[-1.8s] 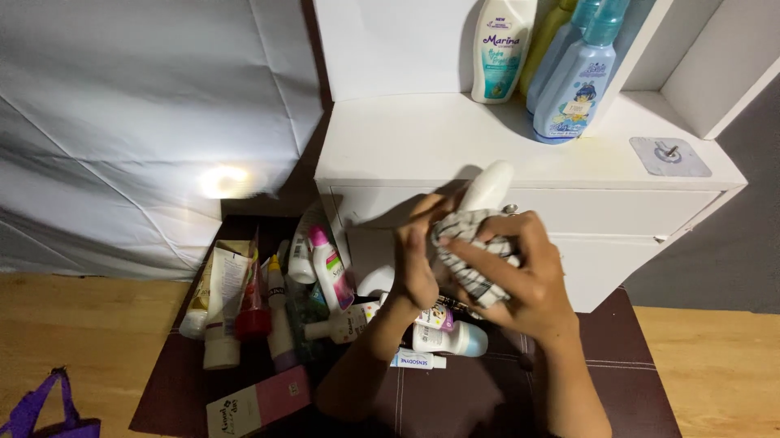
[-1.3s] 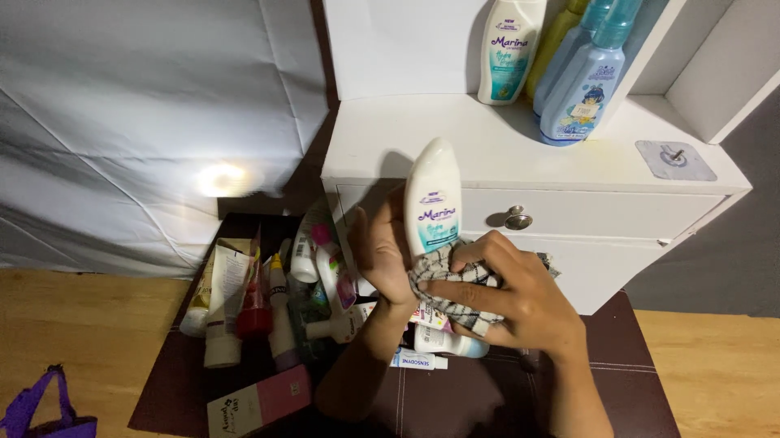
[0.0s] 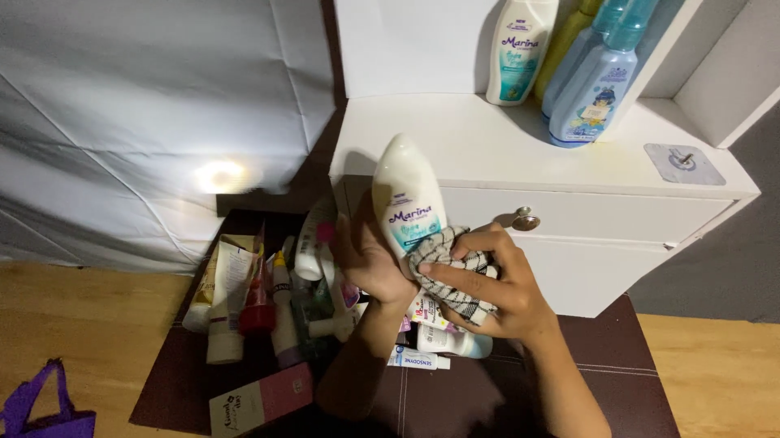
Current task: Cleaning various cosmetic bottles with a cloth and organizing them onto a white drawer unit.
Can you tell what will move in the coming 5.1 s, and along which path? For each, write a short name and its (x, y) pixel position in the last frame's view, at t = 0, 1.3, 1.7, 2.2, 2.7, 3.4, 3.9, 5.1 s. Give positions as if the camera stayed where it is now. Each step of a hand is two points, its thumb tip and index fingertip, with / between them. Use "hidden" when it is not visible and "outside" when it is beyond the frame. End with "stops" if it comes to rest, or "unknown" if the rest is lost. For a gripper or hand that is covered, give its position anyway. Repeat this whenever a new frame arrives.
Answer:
white Marina lotion bottle: (409, 207) (440, 208) (472, 229) (484, 251) (416, 203) (481, 248) (438, 205) (467, 210)
checkered cloth: (456, 273) (469, 277) (517, 246) (565, 223) (452, 274) (546, 233) (460, 275) (479, 251)
left hand: (345, 219)/(383, 184) (368, 202)/(419, 184) (405, 212)/(443, 194) (442, 210)/(499, 222) (360, 205)/(395, 183) (445, 216)/(477, 216) (371, 212)/(416, 187) (402, 203)/(454, 194)
right hand: (441, 302)/(434, 267) (461, 316)/(447, 277) (497, 277)/(499, 238) (544, 228)/(561, 197) (444, 311)/(430, 273) (525, 238)/(539, 207) (447, 304)/(438, 271) (453, 285)/(456, 245)

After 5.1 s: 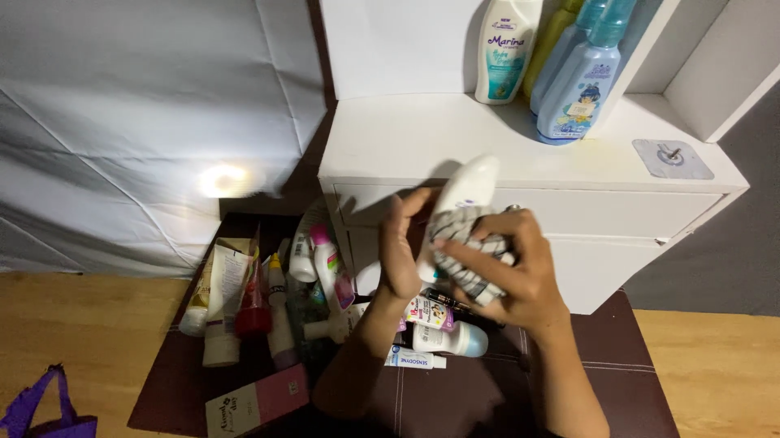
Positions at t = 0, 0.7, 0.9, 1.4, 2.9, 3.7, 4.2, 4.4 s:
white Marina lotion bottle: (461, 209) (462, 209) (478, 238) (479, 204) (439, 204) (470, 239) (464, 238) (443, 205)
checkered cloth: (473, 249) (483, 259) (529, 243) (498, 247) (458, 264) (524, 244) (517, 232) (464, 256)
left hand: (396, 203)/(449, 194) (410, 229)/(443, 195) (448, 243)/(479, 206) (412, 248)/(470, 179) (359, 250)/(420, 160) (396, 207)/(467, 192) (404, 208)/(475, 194) (370, 220)/(415, 188)
right hand: (449, 284)/(450, 244) (454, 292)/(456, 258) (492, 264)/(511, 225) (475, 268)/(486, 229) (441, 297)/(438, 259) (493, 262)/(504, 223) (493, 251)/(507, 209) (447, 288)/(443, 251)

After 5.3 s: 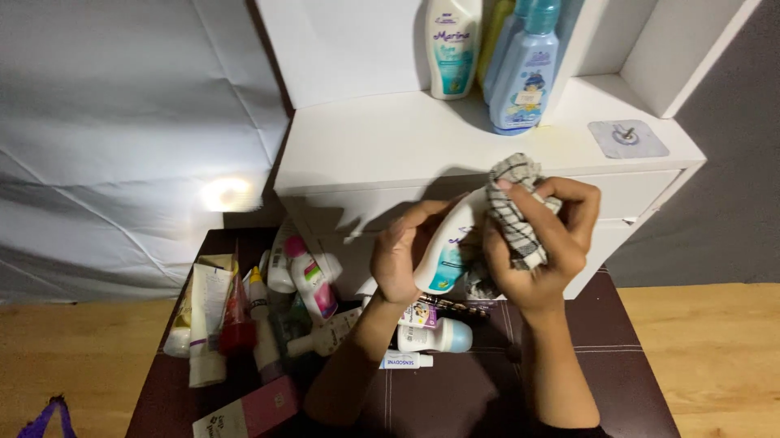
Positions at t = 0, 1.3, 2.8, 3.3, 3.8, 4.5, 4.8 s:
white Marina lotion bottle: (453, 243) (460, 247) (449, 227) (374, 209) (429, 246) (430, 233) (415, 199)
checkered cloth: (514, 217) (528, 224) (502, 232) (424, 277) (473, 256) (484, 220) (541, 164)
left hand: (395, 221)/(451, 202) (404, 240)/(461, 205) (436, 219)/(445, 192) (347, 213)/(361, 150) (402, 265)/(451, 164) (432, 247)/(404, 182) (435, 205)/(362, 145)
right hand: (489, 229)/(504, 188) (500, 232)/(519, 196) (487, 228)/(497, 191) (421, 312)/(404, 282) (443, 272)/(448, 245) (473, 219)/(484, 187) (528, 162)/(552, 128)

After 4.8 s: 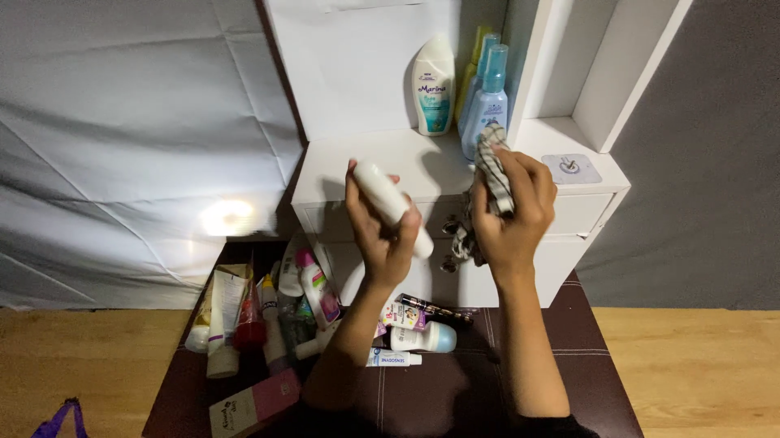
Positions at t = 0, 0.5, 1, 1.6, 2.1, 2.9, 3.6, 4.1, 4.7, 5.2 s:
white Marina lotion bottle: (391, 207) (430, 94) (422, 101) (432, 102) (434, 102) (426, 117) stops
checkered cloth: (490, 183) (473, 191) (475, 192) (475, 189) (478, 191) (473, 233) (488, 233) (499, 230) (496, 229) (485, 228)
left hand: (406, 212)/(352, 166) (439, 108)/(412, 53) (428, 128)/(404, 52) (438, 132)/(403, 57) (438, 143)/(403, 86) (276, 175)/(256, 155) (284, 276)/(285, 266) (224, 286)/(221, 278) (271, 275)/(275, 267) (281, 271)/(284, 260)
right hand: (481, 181)/(496, 155) (471, 184)/(487, 168) (475, 179)/(491, 171) (474, 184)/(488, 174) (472, 189)/(487, 173) (465, 234)/(489, 209) (475, 237)/(501, 212) (490, 236)/(518, 214) (487, 234)/(515, 213) (476, 231)/(501, 210)

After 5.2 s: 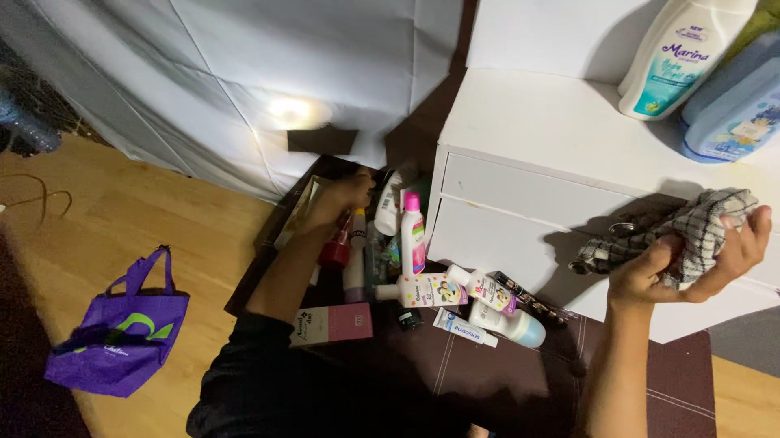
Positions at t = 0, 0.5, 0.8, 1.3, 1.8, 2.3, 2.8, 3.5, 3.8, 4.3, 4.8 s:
checkered cloth: (682, 238) (683, 237) (692, 242) (687, 243) (695, 251) (693, 250) (696, 248) (555, 241) (511, 246) (562, 249) (593, 269)
white Marina lotion bottle: hidden hidden hidden hidden hidden (359, 213) (359, 205) (359, 192) (354, 180) (481, 208) (528, 205)
left hand: (371, 196)/(375, 185) (372, 207)/(370, 194) (372, 204)/(365, 192) (371, 204)/(358, 194) (369, 205)/(357, 200) (369, 208)/(357, 195) (370, 191)/(355, 192) (368, 175)/(356, 155) (355, 157)/(331, 142) (477, 176)/(452, 154) (504, 177)/(496, 156)
right hand: (667, 239)/(718, 222) (669, 241)/(720, 225) (675, 243)/(734, 225) (668, 248)/(723, 229) (677, 252)/(732, 234) (674, 255)/(729, 236) (672, 254)/(728, 234) (508, 240)/(519, 221) (473, 243)/(461, 232) (555, 245)/(575, 218) (560, 262)/(598, 213)

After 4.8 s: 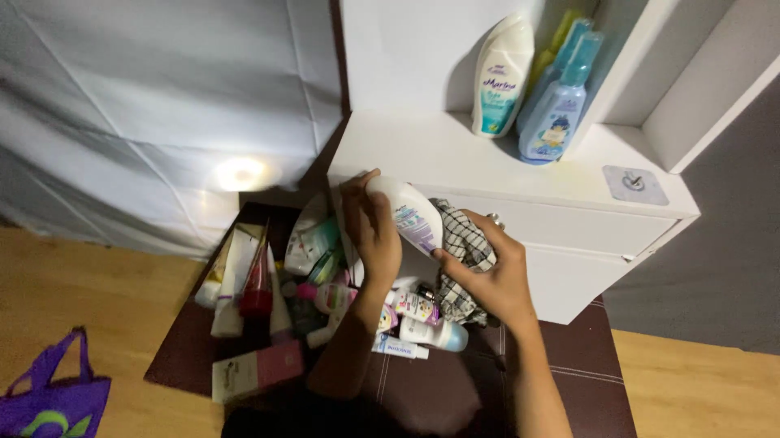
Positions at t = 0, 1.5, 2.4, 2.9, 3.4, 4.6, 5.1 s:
checkered cloth: (463, 258) (452, 262) (503, 247) (450, 265) (519, 249) (519, 245) (451, 255)
white Marina lotion bottle: (407, 215) (432, 212) (461, 245) (444, 215) (470, 251) (469, 251) (443, 215)
left hand: (381, 195)/(376, 180) (401, 211)/(419, 196) (448, 232)/(465, 220) (410, 207)/(431, 190) (456, 236)/(474, 217) (454, 237)/(472, 216) (390, 210)/(434, 189)
right hand: (438, 257)/(458, 213) (433, 288)/(431, 258) (484, 256)/(499, 224) (436, 287)/(431, 271) (523, 255)/(530, 217) (516, 254)/(525, 220) (435, 282)/(430, 262)

